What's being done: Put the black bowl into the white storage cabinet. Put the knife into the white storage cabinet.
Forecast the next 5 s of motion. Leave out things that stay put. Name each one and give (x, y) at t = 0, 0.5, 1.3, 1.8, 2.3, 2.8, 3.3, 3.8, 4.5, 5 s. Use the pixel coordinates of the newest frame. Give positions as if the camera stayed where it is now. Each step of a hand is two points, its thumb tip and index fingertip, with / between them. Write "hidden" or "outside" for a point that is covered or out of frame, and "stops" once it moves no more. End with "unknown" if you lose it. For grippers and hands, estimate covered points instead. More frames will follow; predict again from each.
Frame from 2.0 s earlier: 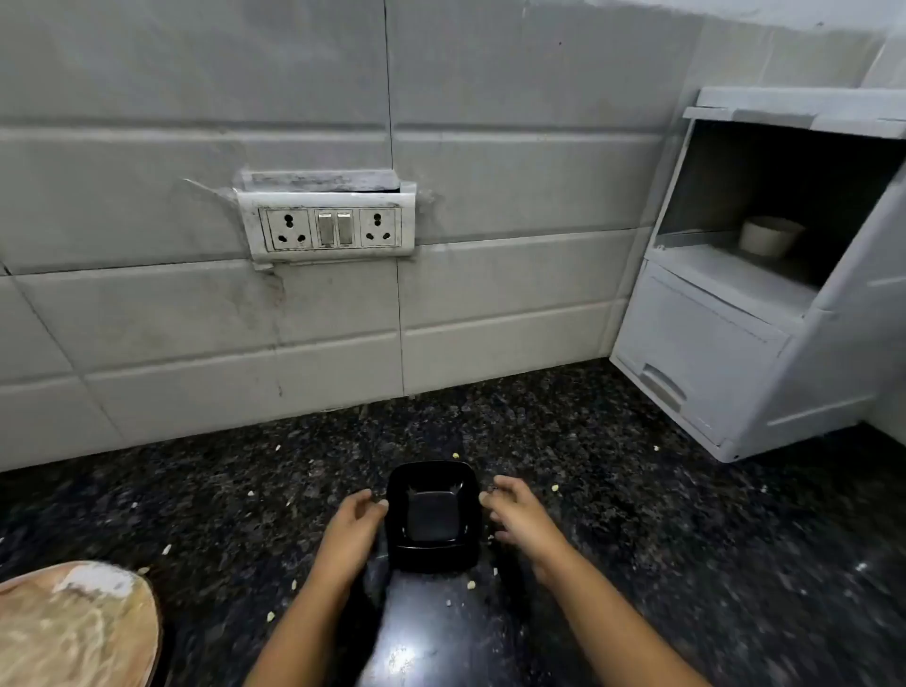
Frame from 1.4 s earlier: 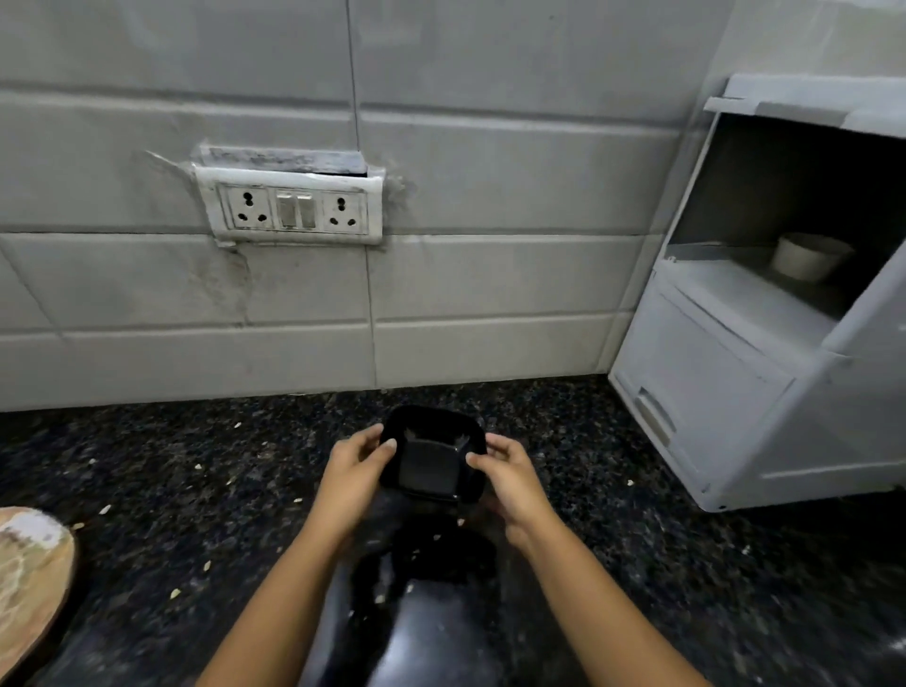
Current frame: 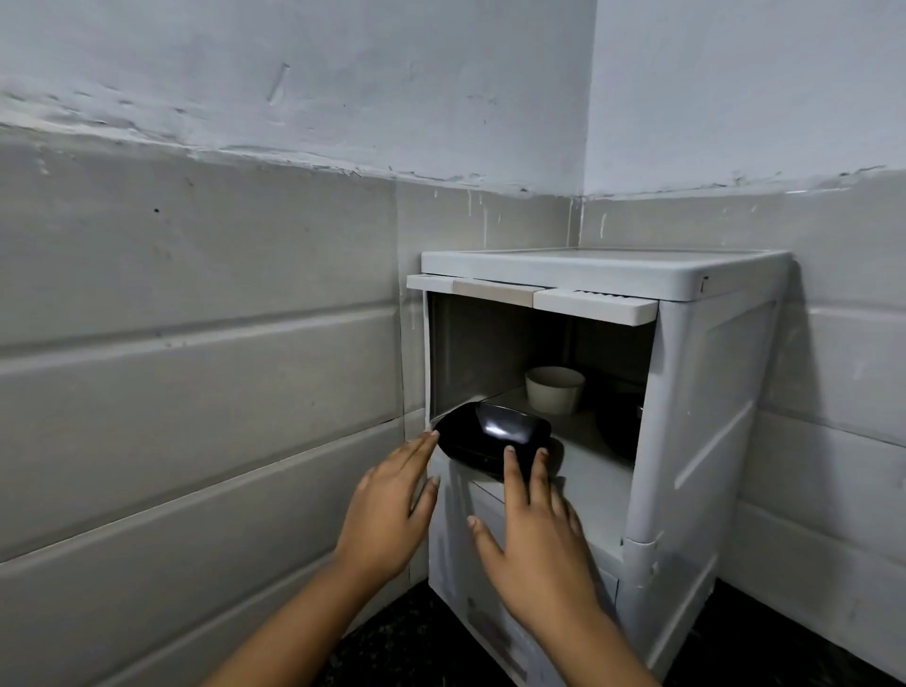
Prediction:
black square bowl: (491, 436) (509, 420) stops
left hand: (442, 472)/(437, 420) (465, 449)/(455, 401) (330, 548)/(351, 521) outside unknown
right hand: (472, 503)/(516, 432) (471, 481)/(519, 419) (503, 545)/(509, 502) outside unknown

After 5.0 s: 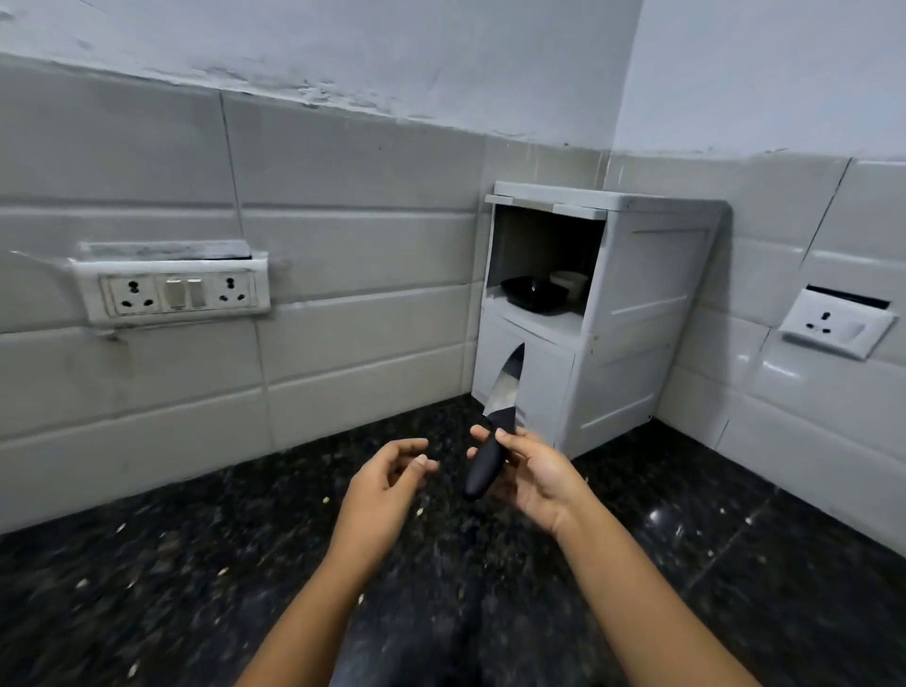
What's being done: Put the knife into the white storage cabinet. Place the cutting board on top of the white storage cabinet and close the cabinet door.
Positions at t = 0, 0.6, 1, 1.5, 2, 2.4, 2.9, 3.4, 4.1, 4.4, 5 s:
black-handled knife: (497, 418) (526, 334) (530, 324) (549, 317) (564, 312) stops
left hand: (422, 461)/(431, 447) (495, 354)/(492, 344) (502, 340)/(504, 328) (495, 351)/(517, 320) (503, 336)/(542, 309) (508, 340)/(518, 312) (470, 328)/(474, 319) (454, 384)/(463, 377) outside outside unknown
right hand: (490, 435)/(484, 428) (516, 336)/(512, 336) (527, 343)/(533, 328) (524, 394)/(545, 353) (531, 401)/(545, 359) (526, 357)/(546, 318) (534, 344)/(550, 319) (555, 407)/(562, 384) outside/(442, 658) outside outside

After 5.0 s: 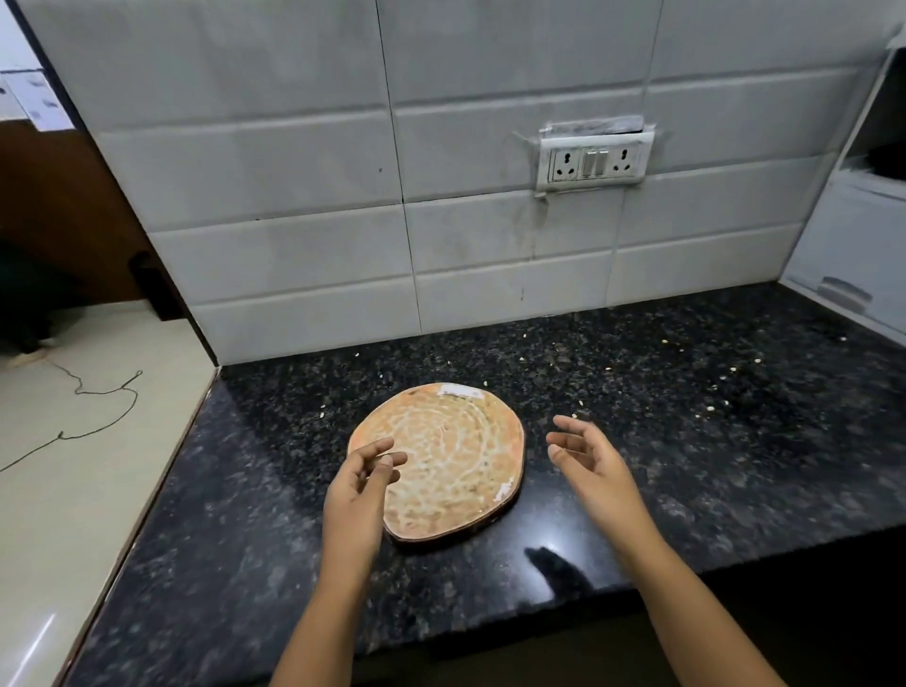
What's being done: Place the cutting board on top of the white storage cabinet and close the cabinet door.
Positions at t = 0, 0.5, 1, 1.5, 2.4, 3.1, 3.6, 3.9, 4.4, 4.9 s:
round wooden cutting board: (437, 460) (438, 461) (436, 466) (469, 423) outside outside outside outside outside outside
left hand: (386, 456)/(396, 441) (362, 432)/(358, 425) (377, 428)/(365, 425) (413, 376)/(406, 362) (801, 281)/(789, 277) outside outside outside outside outside
right hand: (550, 449)/(550, 420) (511, 455)/(531, 437) (490, 447)/(534, 443) (537, 426)/(560, 415) outside outside outside outside outside outside

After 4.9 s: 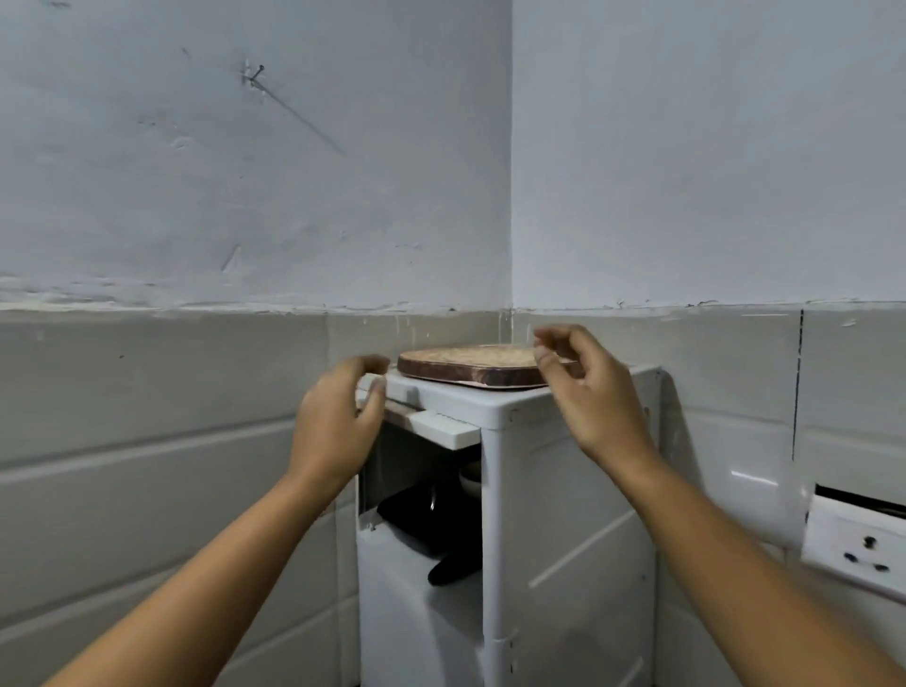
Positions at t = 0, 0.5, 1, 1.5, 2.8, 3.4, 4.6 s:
white cabinet flip door: (422, 421) (391, 418) (325, 442) (363, 510) (431, 494) (432, 491) outside
left hand: (382, 376)/(386, 359) (361, 436)/(373, 428) (236, 472)/(245, 454) (326, 630)/(315, 566) (394, 558)/(361, 521) (396, 563)/(360, 524) unknown
right hand: (539, 344)/(533, 332) (489, 410)/(494, 393) (485, 409)/(492, 391) (473, 429)/(499, 388) (457, 629)/(528, 544) (461, 629)/(526, 549) unknown

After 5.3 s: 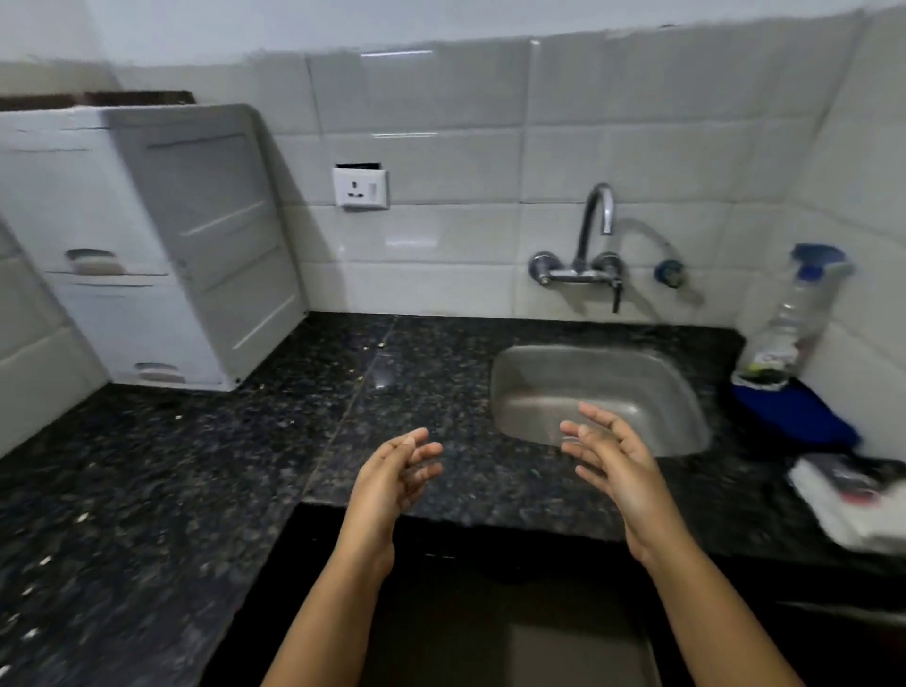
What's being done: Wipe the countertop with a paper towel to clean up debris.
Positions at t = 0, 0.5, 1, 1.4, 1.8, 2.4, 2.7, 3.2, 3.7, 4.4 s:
white paper towel: hidden hidden hidden hidden (797, 476) (809, 489) (791, 478) (743, 449) (727, 442) (716, 465)
left hand: (412, 438)/(433, 432) (667, 427)/(679, 435) (751, 462)/(761, 459) (783, 463)/(785, 443) (788, 467)/(794, 450) (784, 500)/(810, 479) (751, 472)/(767, 467) (709, 453)/(744, 442) (698, 410)/(718, 421) (582, 436)/(592, 429)
right hand: (582, 427)/(575, 406) (792, 496)/(793, 475) (810, 498)/(840, 497) (842, 483)/(838, 495) (812, 495)/(817, 500) (881, 511)/(870, 478) (870, 505)/(868, 480) (807, 485)/(837, 452) (753, 424)/(775, 414) (723, 456)/(722, 444)

